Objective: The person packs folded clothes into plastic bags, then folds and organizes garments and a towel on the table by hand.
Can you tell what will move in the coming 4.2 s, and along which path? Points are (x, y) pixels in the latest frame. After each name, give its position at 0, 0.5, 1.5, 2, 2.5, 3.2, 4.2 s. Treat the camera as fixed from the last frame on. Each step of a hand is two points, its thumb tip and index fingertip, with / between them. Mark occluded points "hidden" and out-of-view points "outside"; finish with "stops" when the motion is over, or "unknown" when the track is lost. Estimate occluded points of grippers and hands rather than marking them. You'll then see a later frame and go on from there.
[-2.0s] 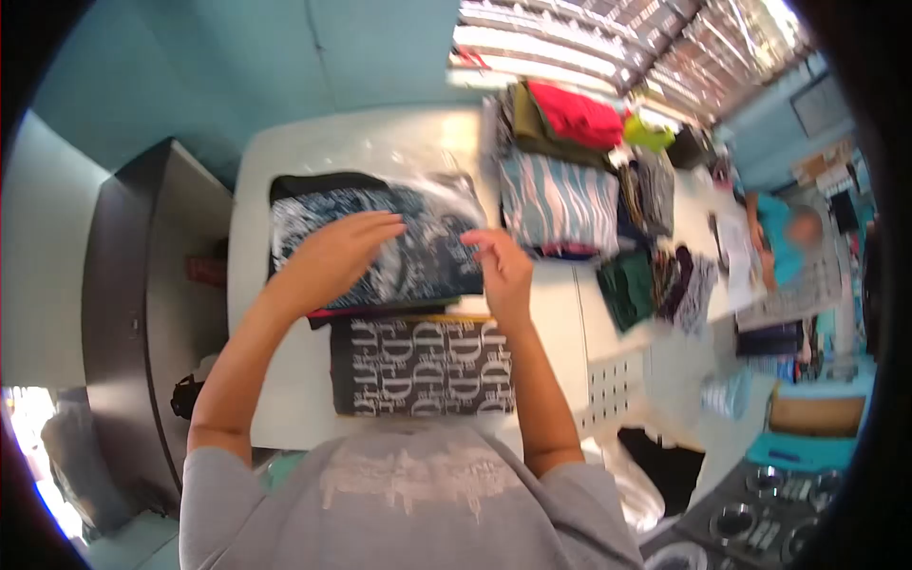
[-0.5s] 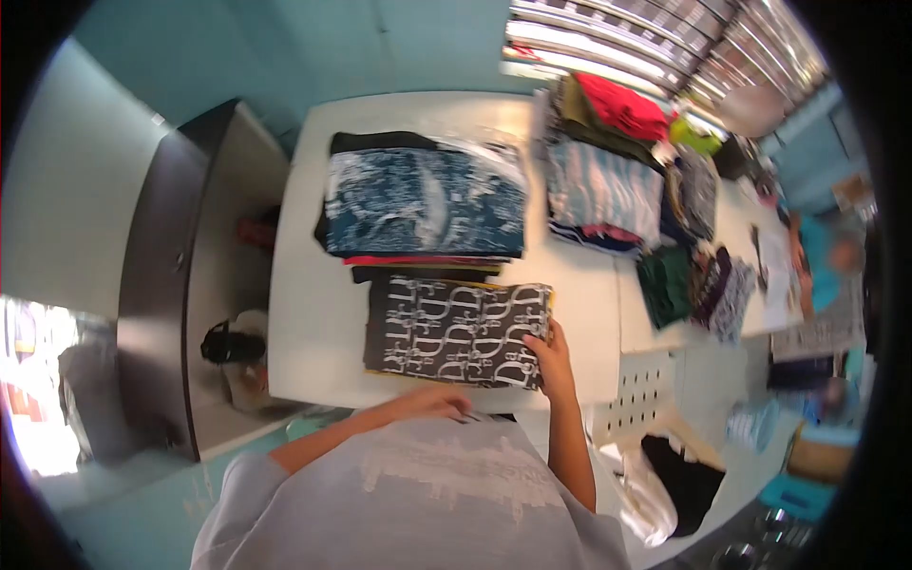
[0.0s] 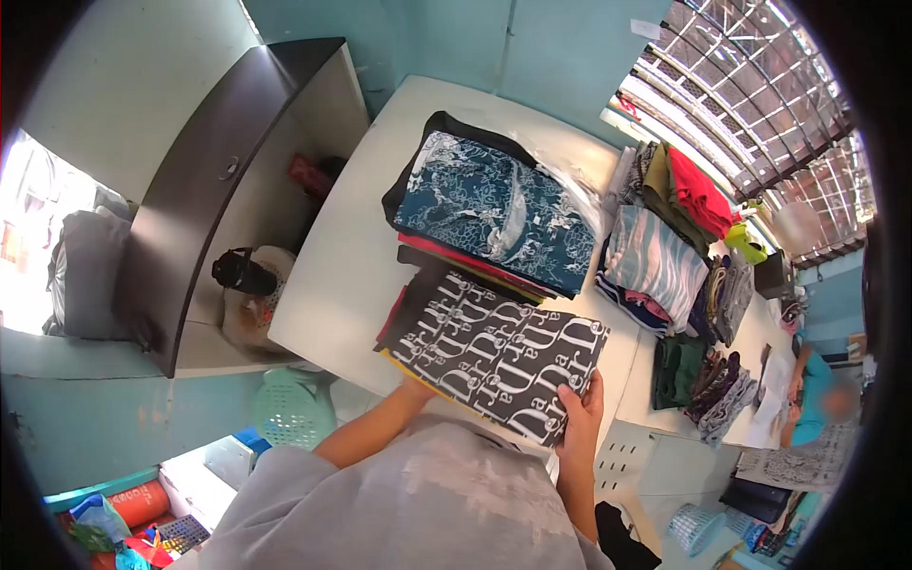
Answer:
folded clothes with gray and white letter print: (496, 353) (508, 235) (515, 183) (517, 180) (506, 170) (499, 178) (486, 170)
clear plastic bag: (559, 174) (559, 174) (559, 174) (550, 141) (564, 156) (535, 133) (547, 148)
left hand: (430, 331)/(462, 322) (373, 196)/(398, 181) (577, 231)/(596, 187) (576, 237)/(607, 207) (590, 228)/(603, 204) (560, 175)/(568, 167) (498, 130)/(502, 124)
right hand: (560, 390)/(578, 362) (606, 297)/(625, 253) (605, 244)/(612, 217) (608, 202)/(607, 197) (592, 217)/(595, 212) (559, 188)/(574, 176) (507, 175)/(535, 157)

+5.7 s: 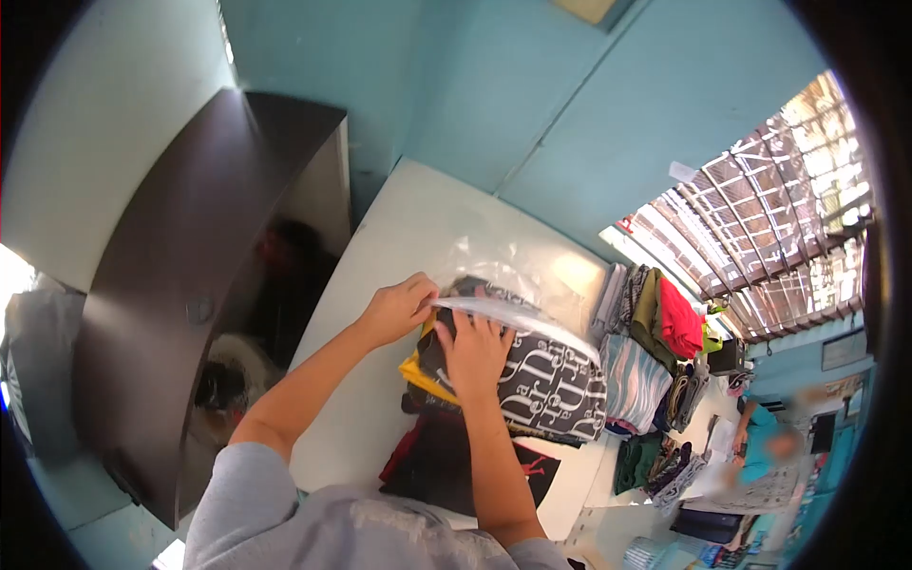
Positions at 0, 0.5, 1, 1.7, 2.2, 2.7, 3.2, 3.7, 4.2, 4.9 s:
folded clothes with gray and white letter print: (516, 368) (474, 343) (478, 367) (478, 367) (478, 367) (478, 367) (478, 367) (478, 367) (516, 371) (566, 412)
clear plastic bag: (502, 289) (467, 269) (466, 249) (482, 254) (481, 254) (469, 264) (464, 264) (500, 274) (523, 314) (579, 340)
left hand: (430, 306)/(431, 296) (413, 335)/(422, 311) (437, 315)/(426, 321) (451, 319)/(437, 332) (453, 322)/(445, 331) (446, 327)/(448, 321) (412, 353)/(409, 336) (435, 336)/(433, 319) (426, 334)/(432, 324) (529, 413)/(540, 393)
right hand: (442, 326)/(458, 299) (429, 318)/(434, 302) (439, 302)/(442, 296) (439, 295)/(442, 296) (433, 302)/(435, 305) (419, 331)/(418, 336) (394, 324)/(397, 327) (476, 322)/(478, 304) (462, 390)/(473, 361) (614, 382)/(622, 370)

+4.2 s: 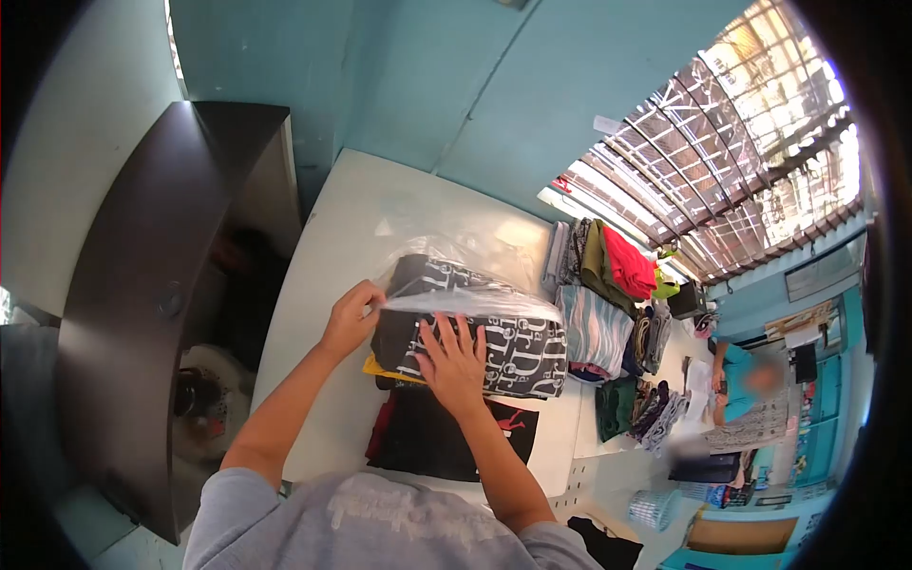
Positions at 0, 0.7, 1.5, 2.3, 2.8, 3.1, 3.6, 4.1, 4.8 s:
folded clothes with gray and white letter print: (470, 331) (526, 360) (502, 339) (471, 324) (468, 321) (469, 326) (467, 322) stops
clothes stack with blue patterned top: (399, 385) (399, 385) (399, 385) (438, 380) (415, 385) (429, 395) (423, 393) (420, 388) (423, 379)
clear plastic bag: (467, 275) (525, 291) (488, 318) (482, 332) (466, 319) stops
left hand: (378, 310)/(382, 298) (488, 365)/(494, 343) (501, 392)/(524, 369) (376, 367)/(376, 363) (377, 342)/(359, 313) (395, 322)/(386, 295) (377, 309)/(382, 296) (380, 338)/(381, 322) (354, 382)/(349, 374)
right hand: (422, 357)/(426, 326) (569, 328)/(575, 315) (535, 400)/(539, 398) (429, 372)/(413, 367) (407, 384)/(396, 384) (416, 379)/(409, 374) (418, 366)/(403, 364) (419, 366)/(406, 356) (426, 373)/(414, 370)

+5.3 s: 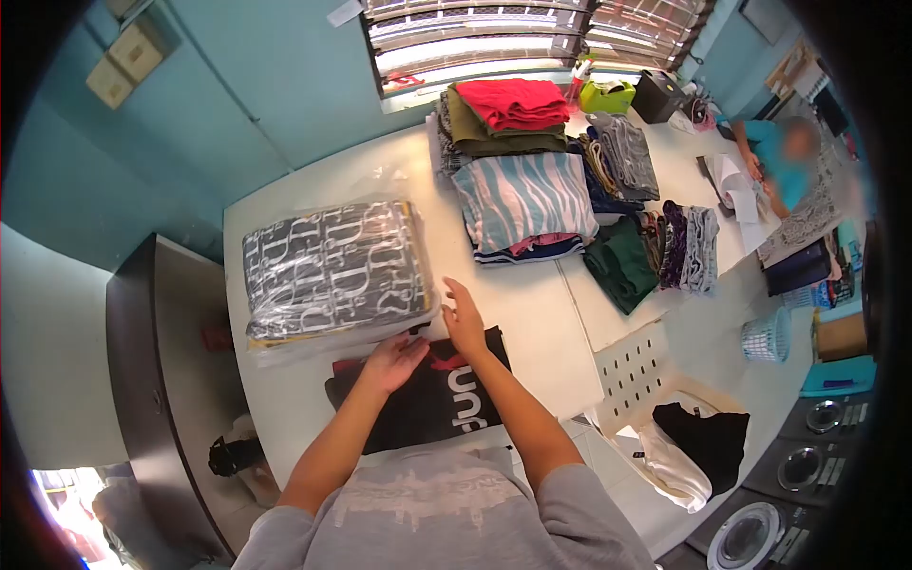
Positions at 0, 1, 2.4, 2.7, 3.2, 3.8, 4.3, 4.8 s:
folded clothes with gray and white letter print: (336, 271) (325, 257) (319, 222) (330, 222) (324, 228) (312, 224) (297, 221) (303, 220)
clothes stack with blue patterned top: (385, 335) (343, 326) (328, 290) (328, 293) (333, 291) (323, 286) (306, 292) (314, 292)
clear plastic bag: (339, 274) (342, 277) (328, 290) (371, 295) (355, 282) (352, 285) (350, 286) (347, 294)
left hand: (402, 333)/(410, 333) (382, 284)/(390, 276) (314, 443)/(315, 439) (259, 461)/(247, 396) (443, 313)/(467, 278) (493, 323)/(500, 313) (422, 361)/(403, 305) (311, 405)/(312, 406)
right hand: (446, 306)/(448, 281) (452, 330)/(446, 326) (299, 321)/(301, 291) (349, 295)/(345, 288) (378, 288)/(373, 281) (395, 297)/(387, 294) (359, 312)/(348, 310) (300, 290)/(290, 291)

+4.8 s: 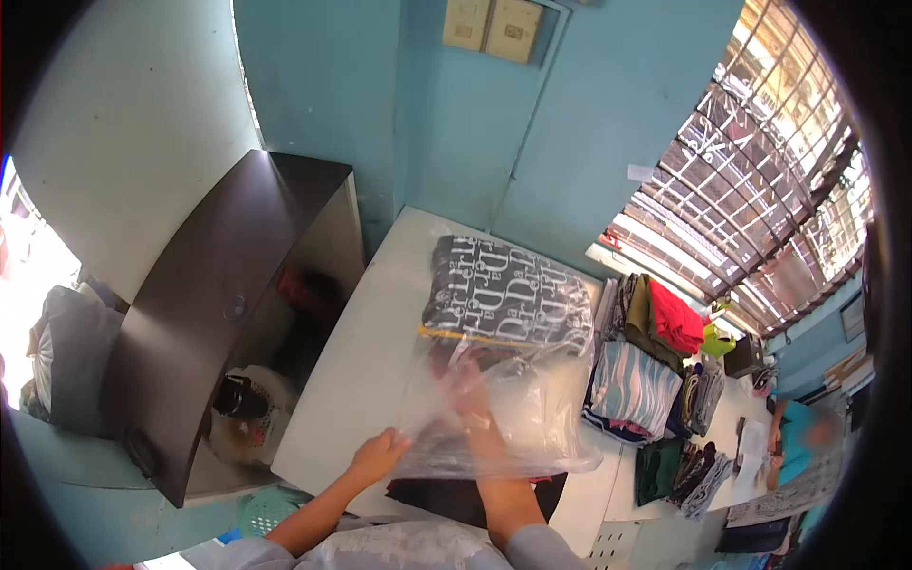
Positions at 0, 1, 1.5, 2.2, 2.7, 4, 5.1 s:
clear plastic bag: (499, 378) (485, 381) stops
folded shirts with black logo top: (470, 499) (470, 499) (470, 499) (470, 499) (476, 489) (476, 511) (461, 468)
left hand: (409, 442)/(396, 438) (393, 374)/(396, 329) (552, 264)/(549, 225) (519, 279)/(508, 246) (352, 389)/(363, 387) (429, 521)/(419, 497) (404, 453)/(397, 444)
right hand: (468, 346)/(454, 338) (456, 520)/(445, 497) (555, 276)/(571, 252) (566, 296)/(574, 276) (473, 449)/(470, 443) (545, 523)/(542, 505) (532, 469)/(531, 456)

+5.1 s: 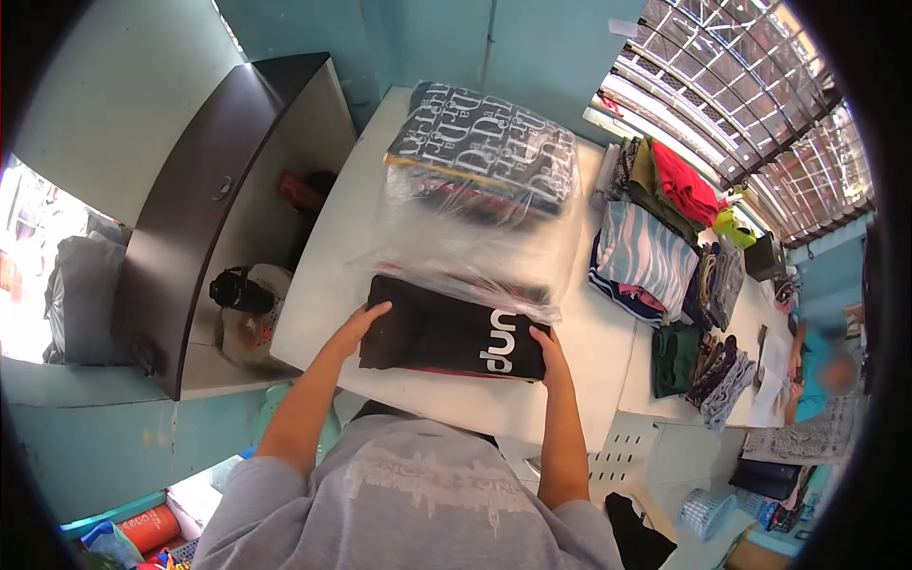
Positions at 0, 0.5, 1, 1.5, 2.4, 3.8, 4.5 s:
clear plastic bag: (473, 221) (473, 221) (476, 215) (478, 202) (482, 194) stops
blue and white striped cloth: (646, 259) (646, 259) (646, 259) (646, 259) (651, 260) (671, 257) (657, 262)
left hand: (391, 311)/(389, 307) (394, 289)/(384, 278) (395, 260)/(403, 236) (404, 249)/(410, 227) (613, 263)/(605, 270) (688, 229)/(678, 211) (664, 239)/(645, 211)
right hand: (532, 331)/(532, 319) (537, 336)/(545, 327) (549, 277)/(558, 273) (554, 270)/(553, 267) (649, 288)/(662, 269) (671, 278)/(662, 264) (707, 306)/(700, 293)

